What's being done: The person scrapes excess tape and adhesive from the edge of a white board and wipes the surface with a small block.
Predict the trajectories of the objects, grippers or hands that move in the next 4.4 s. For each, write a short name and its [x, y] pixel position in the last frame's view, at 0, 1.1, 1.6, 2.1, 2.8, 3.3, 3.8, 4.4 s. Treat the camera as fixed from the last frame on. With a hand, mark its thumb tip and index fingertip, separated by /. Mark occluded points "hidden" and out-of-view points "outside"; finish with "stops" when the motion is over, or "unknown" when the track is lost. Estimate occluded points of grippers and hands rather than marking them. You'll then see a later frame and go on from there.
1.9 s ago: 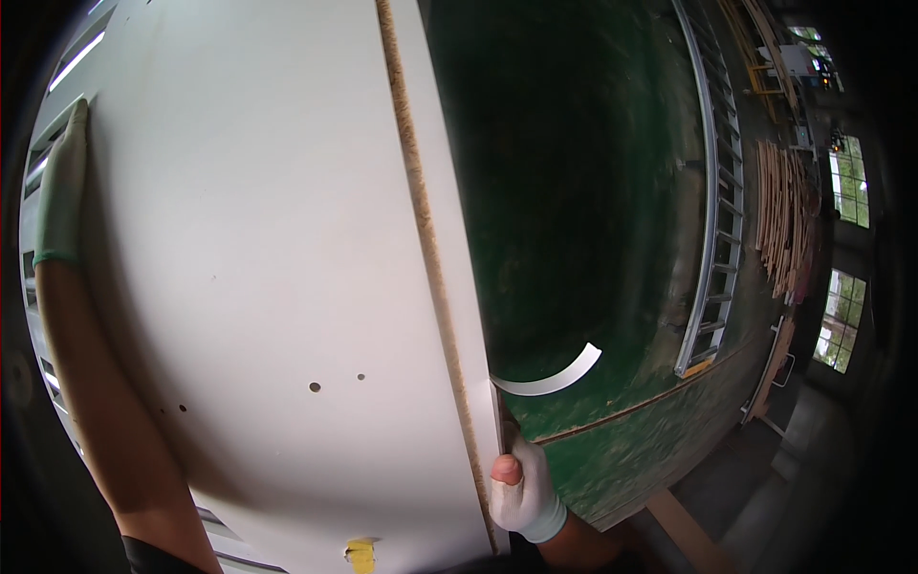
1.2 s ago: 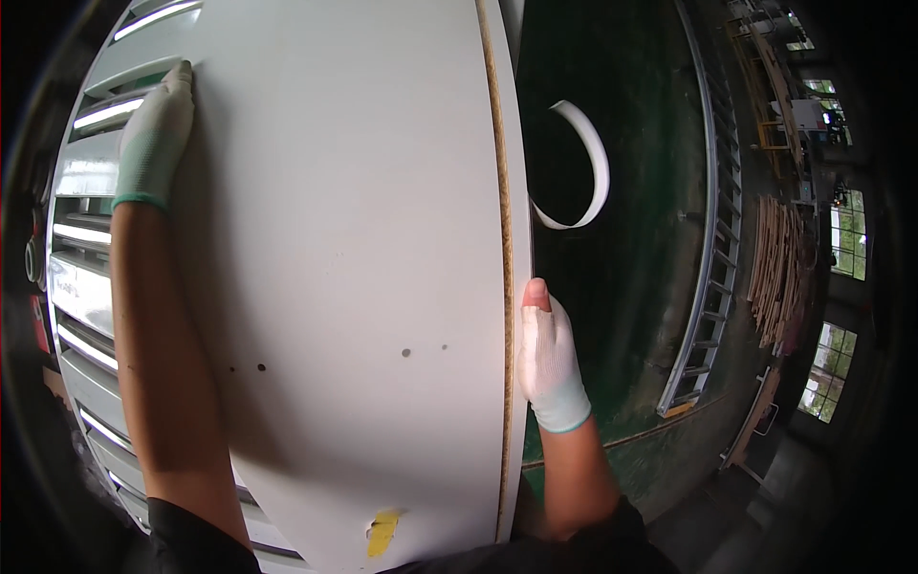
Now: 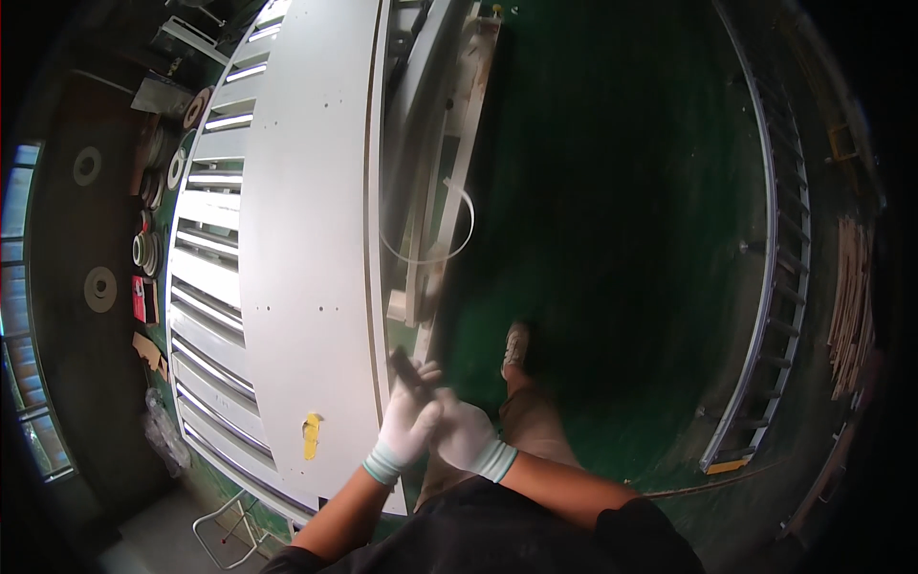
long white grooved board: [313, 215] [307, 77] [311, 46] outside outside outside [345, 6] [385, 9]
slotted metal scraper blade: [410, 377] [303, 184] [303, 190] [299, 212] [301, 170] outside [498, 41] [492, 22]
white edge banding strip: [456, 250] [420, 269] [461, 147] outside [605, 12] hidden hidden hidden
left hand: [420, 390]/[421, 361] [323, 180]/[288, 177] [323, 195]/[285, 186] [303, 224]/[283, 211] [315, 162]/[303, 165] outside/[407, 2] [288, 62]/[269, 76] [317, 49]/[289, 64]
right hand: [424, 413]/[431, 393] [408, 247]/[415, 258] [469, 76]/[476, 77] outside outside outside [490, 67]/[491, 67] [481, 44]/[485, 42]

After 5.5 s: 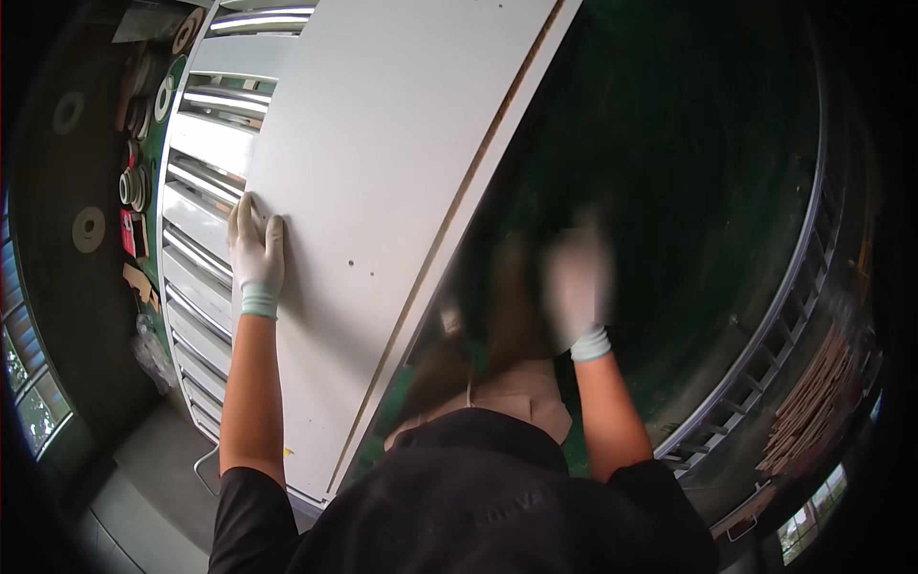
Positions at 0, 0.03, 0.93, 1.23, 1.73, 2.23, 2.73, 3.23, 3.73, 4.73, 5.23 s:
long white grooved board: [394, 143] [392, 148] [350, 241] [347, 244] [342, 234] [355, 234] [341, 221] [343, 226] [364, 199] [374, 259] [387, 240]
slotted metal scraper blade: [591, 230] [585, 240] [417, 382] [442, 382] [418, 375] [416, 382] [413, 381] [413, 383] [403, 399] [427, 388] [435, 360]
left hand: [276, 210]/[246, 187] [271, 218]/[242, 196] [284, 195]/[248, 166] [283, 196]/[248, 165] [285, 171]/[249, 149] [272, 163]/[257, 159] [268, 178]/[258, 161] [257, 185]/[245, 162] [267, 168]/[262, 167] [268, 182]/[254, 173] [270, 175]/[255, 177]
right hand: [580, 244]/[585, 214] [566, 270]/[573, 237] [406, 398]/[418, 373] [430, 389]/[436, 373] [402, 388]/[404, 392] [406, 401]/[416, 373] [398, 391]/[421, 367] [400, 395]/[424, 365] [384, 415]/[409, 383] [403, 401]/[428, 369] [409, 379]/[422, 349]

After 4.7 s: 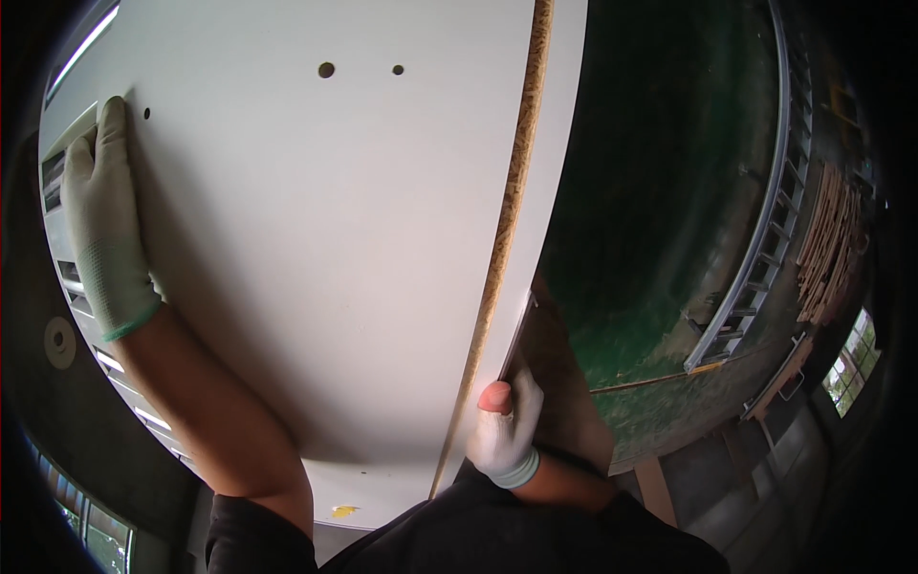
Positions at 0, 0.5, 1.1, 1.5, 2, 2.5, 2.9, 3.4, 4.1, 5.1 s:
long white grooved board: [337, 201] [335, 179] [340, 152] [350, 158] [352, 127] [338, 78] outside [340, 25] [344, 58] [333, 12]
slotted metal scraper blade: [516, 342] [519, 289] [529, 312] [536, 262] [569, 161] [566, 86] [571, 123] [588, 76] [573, 18] [614, 114]
white edge banding strip: hidden [557, 258] [572, 262] [595, 219] [654, 124] [654, 58] [666, 92] [680, 66] [685, 43] outside
left hand: [119, 100]/[114, 121] [126, 97]/[119, 132] [137, 95]/[119, 128] [139, 101]/[125, 129] [143, 89]/[121, 116] [144, 97]/[119, 121] [155, 78]/[133, 103] [144, 89]/[122, 115] [138, 98]/[120, 124] [134, 57]/[116, 77]
right hand: [493, 387]/[497, 310] [490, 339]/[480, 275] [518, 350]/[495, 292] [523, 319]/[513, 262] [559, 237]/[535, 192] [556, 156]/[528, 166] [556, 181]/[544, 171] [580, 176]/[547, 153] [585, 133]/[557, 97] [599, 194]/[597, 122]

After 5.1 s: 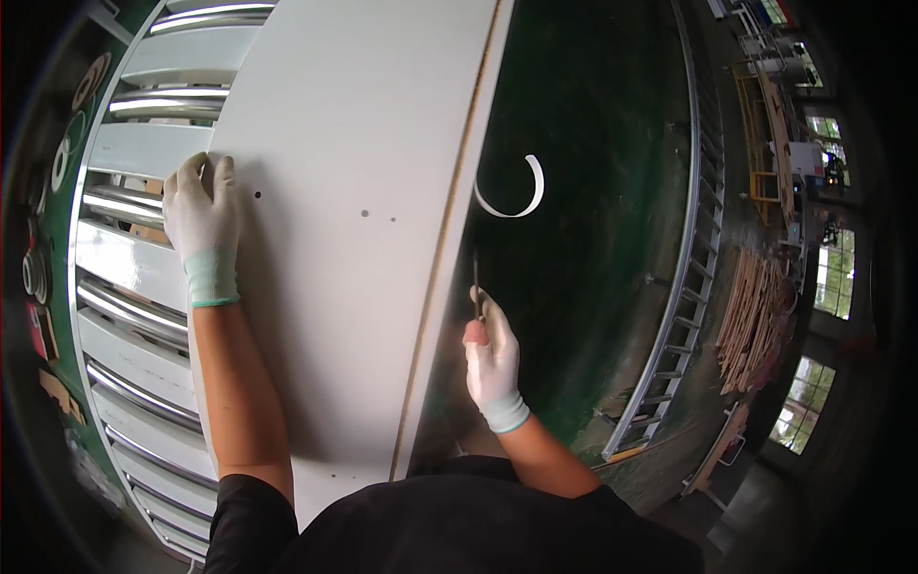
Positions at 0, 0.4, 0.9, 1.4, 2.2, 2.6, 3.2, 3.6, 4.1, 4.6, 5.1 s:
long white grooved board: [351, 194] [312, 172] [329, 148] [363, 78] [391, 74] [392, 67] [393, 63] [412, 35] outside outside outside
slotted metal scraper blade: [476, 291] [359, 111] [368, 67] stops
white edge banding strip: [528, 210] [528, 210] [485, 242] [461, 224] [557, 145] [561, 163] [544, 64] [576, 90] [532, 54] outside [614, 117]
left hand: [225, 164]/[198, 162] [213, 167]/[190, 171] [212, 181]/[189, 183] [351, 95]/[293, 92] [367, 89]/[311, 79] [364, 107]/[310, 87] [356, 116]/[297, 99] [405, 45]/[349, 27] outside outside outside
right hand: [470, 324]/[480, 286] [440, 236]/[458, 191] [453, 185]/[457, 216] [471, 210]/[487, 223] [497, 112]/[495, 132] [491, 123]/[499, 126] [562, 37]/[567, 45] [517, 58]/[520, 88] [521, 42]/[531, 47] outside [639, 108]/[642, 117]

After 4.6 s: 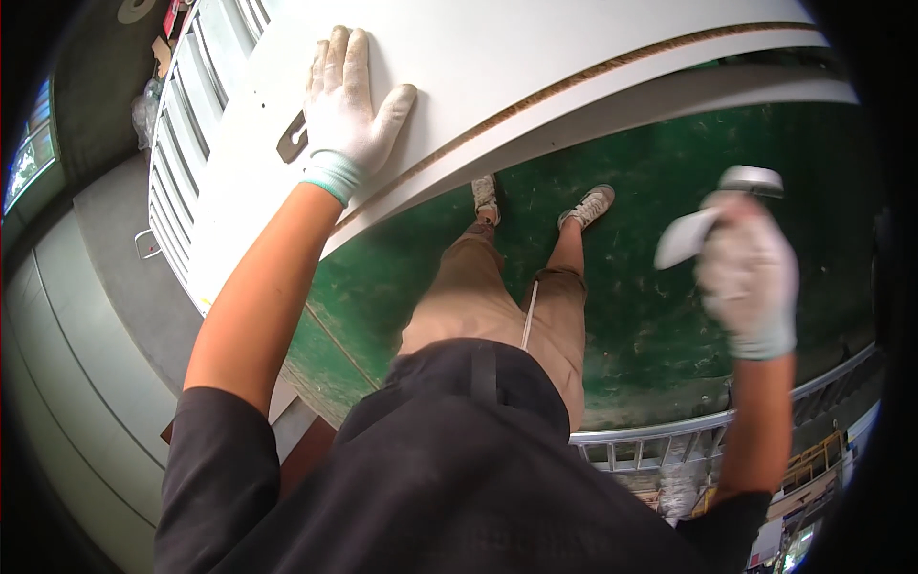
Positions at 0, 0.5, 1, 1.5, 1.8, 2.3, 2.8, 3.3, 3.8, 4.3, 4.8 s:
long white grooved board: [466, 57] outside outside [491, 2] [491, 2] [491, 2] [491, 2] [491, 2] [356, 42] [354, 79] [364, 63]
slotted metal scraper blade: [294, 136] [294, 136] [294, 136] [344, 102] [317, 129] [323, 261] [339, 262] [358, 277] [356, 264] [348, 259] [348, 250]
white edge banding strip: [710, 215] [619, 338] [849, 271] hidden hidden hidden hidden hidden hidden hidden hidden
left hand: [408, 90]/[358, 34] [369, 94]/[334, 43] [402, 87]/[369, 39] [382, 89]/[376, 43] [326, 148]/[325, 117] [342, 273]/[340, 261] [395, 165]/[417, 118] [391, 181]/[414, 140] [342, 0]/outside [349, 33]/outside outside
right hand: [737, 216]/[715, 216] [621, 368]/[620, 372] [867, 373]/[863, 365] [516, 234]/[515, 234] [355, 244]/[366, 244] [352, 237]/[370, 228] [328, 270]/[340, 251] [358, 258]/[364, 241] [336, 233]/[363, 229] [326, 265]/[361, 244] [331, 262]/[362, 230]

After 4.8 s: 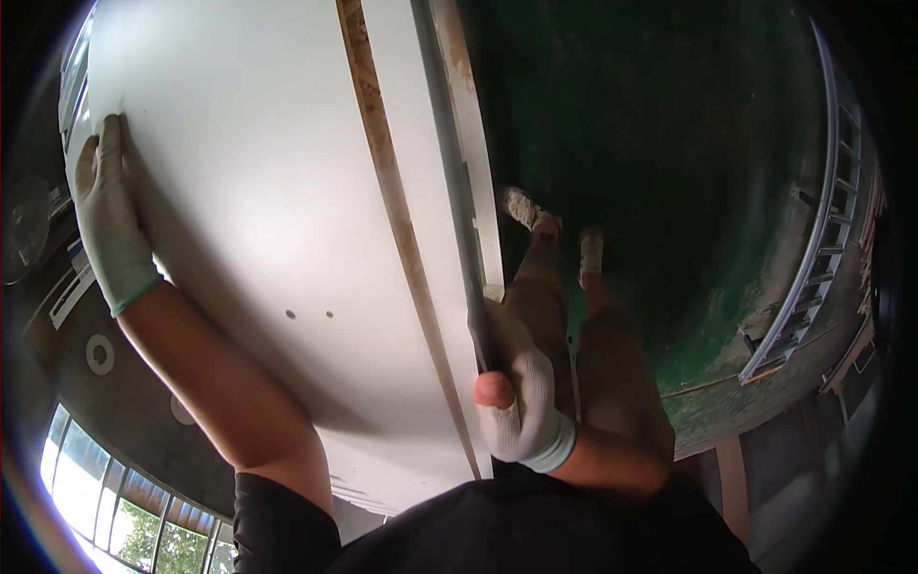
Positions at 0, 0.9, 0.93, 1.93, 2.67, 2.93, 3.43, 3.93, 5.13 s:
long white grooved board: [280, 215] [295, 209] [296, 208] [371, 229] [390, 213] [405, 215] [442, 185] [349, 104] [261, 82]
slotted metal scraper blade: [480, 342] [488, 327] [489, 332] [518, 313] [562, 307] [577, 309] [581, 254] [246, 228] [267, 74]
short white edge banding strip: hidden [481, 282] [482, 282] [540, 267] [593, 257] [609, 264] [620, 205] hidden [538, 65]
left hand: [113, 120]/[107, 135] [116, 123]/[102, 143] [115, 123]/[100, 144] [120, 140]/[106, 143] [128, 138]/[106, 144] [127, 152]/[101, 157] [210, 100]/[201, 103] [110, 172]/[114, 172] [211, 108]/[147, 118]
right hand: [481, 387]/[471, 300] [477, 388]/[479, 307] [478, 393]/[481, 316] [490, 389]/[471, 299] [517, 391]/[526, 294] [516, 387]/[532, 305] [538, 352]/[557, 260] [320, 285]/[272, 139] [601, 52]/[646, 62]

